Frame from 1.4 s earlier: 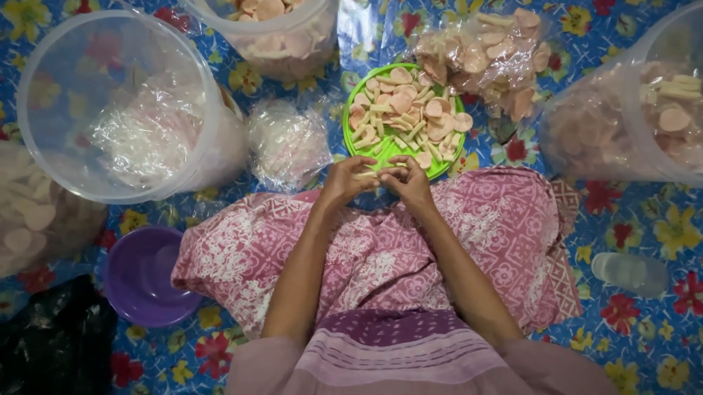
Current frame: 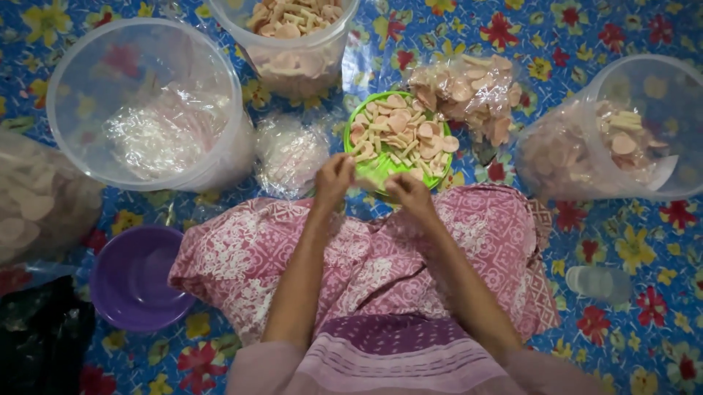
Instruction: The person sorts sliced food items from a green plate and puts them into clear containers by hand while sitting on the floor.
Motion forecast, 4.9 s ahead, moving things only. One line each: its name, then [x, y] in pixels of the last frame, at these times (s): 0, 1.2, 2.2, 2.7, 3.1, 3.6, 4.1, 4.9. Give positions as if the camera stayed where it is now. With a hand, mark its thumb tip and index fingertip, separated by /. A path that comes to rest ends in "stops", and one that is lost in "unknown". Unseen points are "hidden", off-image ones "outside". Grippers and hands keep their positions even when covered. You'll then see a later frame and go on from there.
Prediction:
small clear plastic bag: hidden [298, 155] [373, 198] [373, 199] [375, 194] [373, 189] [369, 187] [372, 200]
left hand: [350, 161]/[354, 161] [313, 172]/[304, 154] [375, 196]/[369, 190] [370, 191]/[368, 163] [377, 185]/[371, 171] [366, 178]/[356, 157] [347, 177]/[346, 158] [372, 191]/[369, 189]

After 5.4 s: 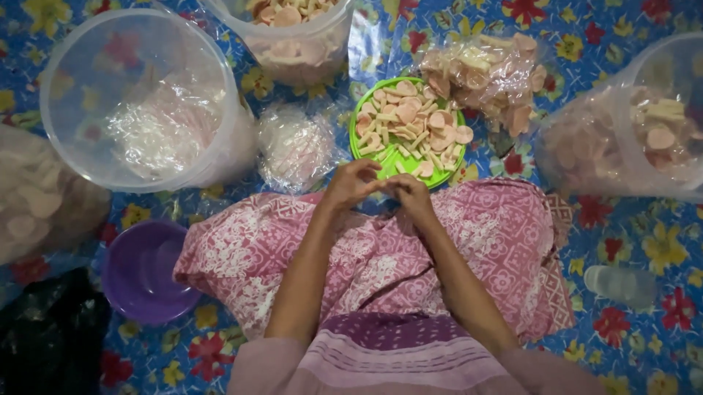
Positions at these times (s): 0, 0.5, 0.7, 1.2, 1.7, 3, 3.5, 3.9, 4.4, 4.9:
round pink crackers: hidden hidden hidden [450, 136] [409, 166] [385, 174] [376, 173] [373, 185] [375, 192] [376, 194]
left hand: [384, 187]/[381, 170] [386, 189]/[385, 168] [381, 183]/[380, 164] [379, 180]/[376, 163] [379, 179]/[375, 158] [380, 180]/[375, 145] [384, 178]/[372, 160] [369, 176]/[373, 167] [374, 187]/[377, 178] [372, 195]/[369, 187]
right hand: [394, 191]/[386, 185] [391, 189]/[385, 182] [406, 175]/[398, 160] [448, 143]/[456, 138] [417, 170]/[425, 157] [394, 180]/[400, 165] [385, 189]/[392, 171] [385, 190]/[395, 168] [389, 187]/[397, 169] [390, 182]/[396, 166]

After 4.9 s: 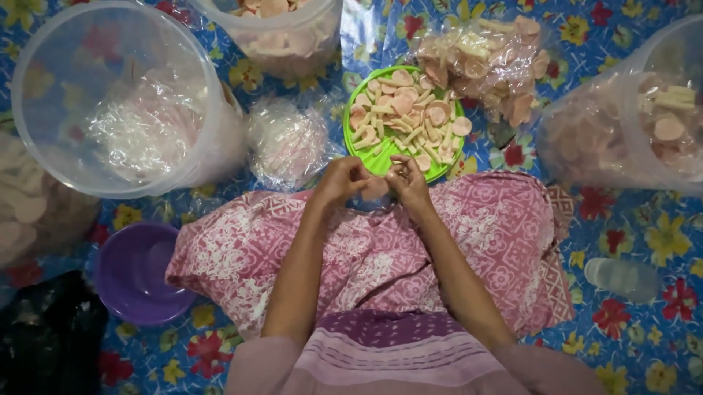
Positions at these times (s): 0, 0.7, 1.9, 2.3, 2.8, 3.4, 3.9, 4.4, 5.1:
small clear plastic bag: hidden hidden [296, 144] [341, 165] [371, 176] [373, 179] [370, 178] [367, 174] [375, 187]
round pink crackers: [373, 188] [372, 188] [484, 23] stops
pale stick crackers: [399, 170] [383, 180] hidden hidden hidden hidden hidden hidden hidden
left hand: [369, 188]/[366, 181] [372, 182]/[366, 181] [322, 165]/[309, 148] [343, 164]/[341, 139] [363, 168]/[366, 156] [362, 171]/[361, 149] [359, 169]/[351, 143] [348, 158]/[339, 141] [375, 178]/[369, 177]
right hand: [387, 175]/[393, 158] [381, 182]/[383, 179] [405, 157]/[406, 142] [387, 175]/[384, 166] [382, 177]/[382, 169] [388, 172]/[389, 171] [384, 178]/[385, 178] [389, 173]/[388, 171] [377, 184]/[379, 179]

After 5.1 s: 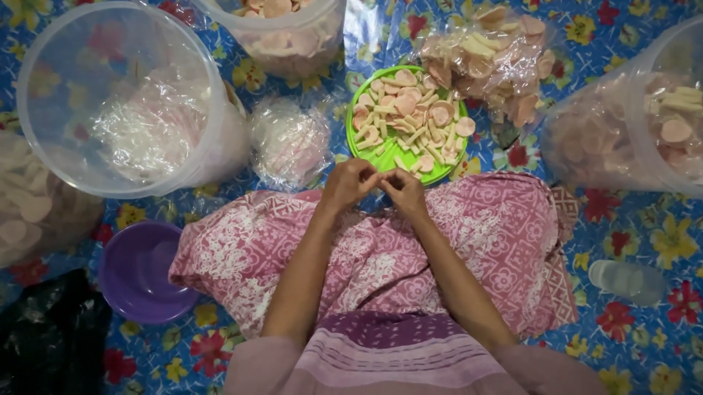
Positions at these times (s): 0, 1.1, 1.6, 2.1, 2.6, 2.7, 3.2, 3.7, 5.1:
small clear plastic bag: [378, 187] [372, 188] [376, 190] [365, 171] [364, 169] [364, 170] [371, 182] [379, 182] [368, 174]
round pink crackers: [406, 102] [406, 102] [406, 102] [407, 103] [411, 117] [404, 130] [396, 167] [383, 173] [366, 170]
left hand: [378, 178]/[372, 176] [365, 178]/[371, 168] [380, 186]/[380, 168] [370, 168]/[365, 150] [367, 164]/[364, 148] [368, 164]/[364, 147] [373, 174]/[373, 157] [379, 181]/[379, 159] [371, 165]/[375, 146]
right hand: [380, 183]/[382, 178] [390, 190]/[383, 183] [387, 185]/[384, 175] [407, 119]/[407, 105] [405, 115]/[408, 111] [410, 129]/[411, 129] [405, 165]/[407, 160] [391, 173]/[396, 167] [398, 170]/[393, 157]

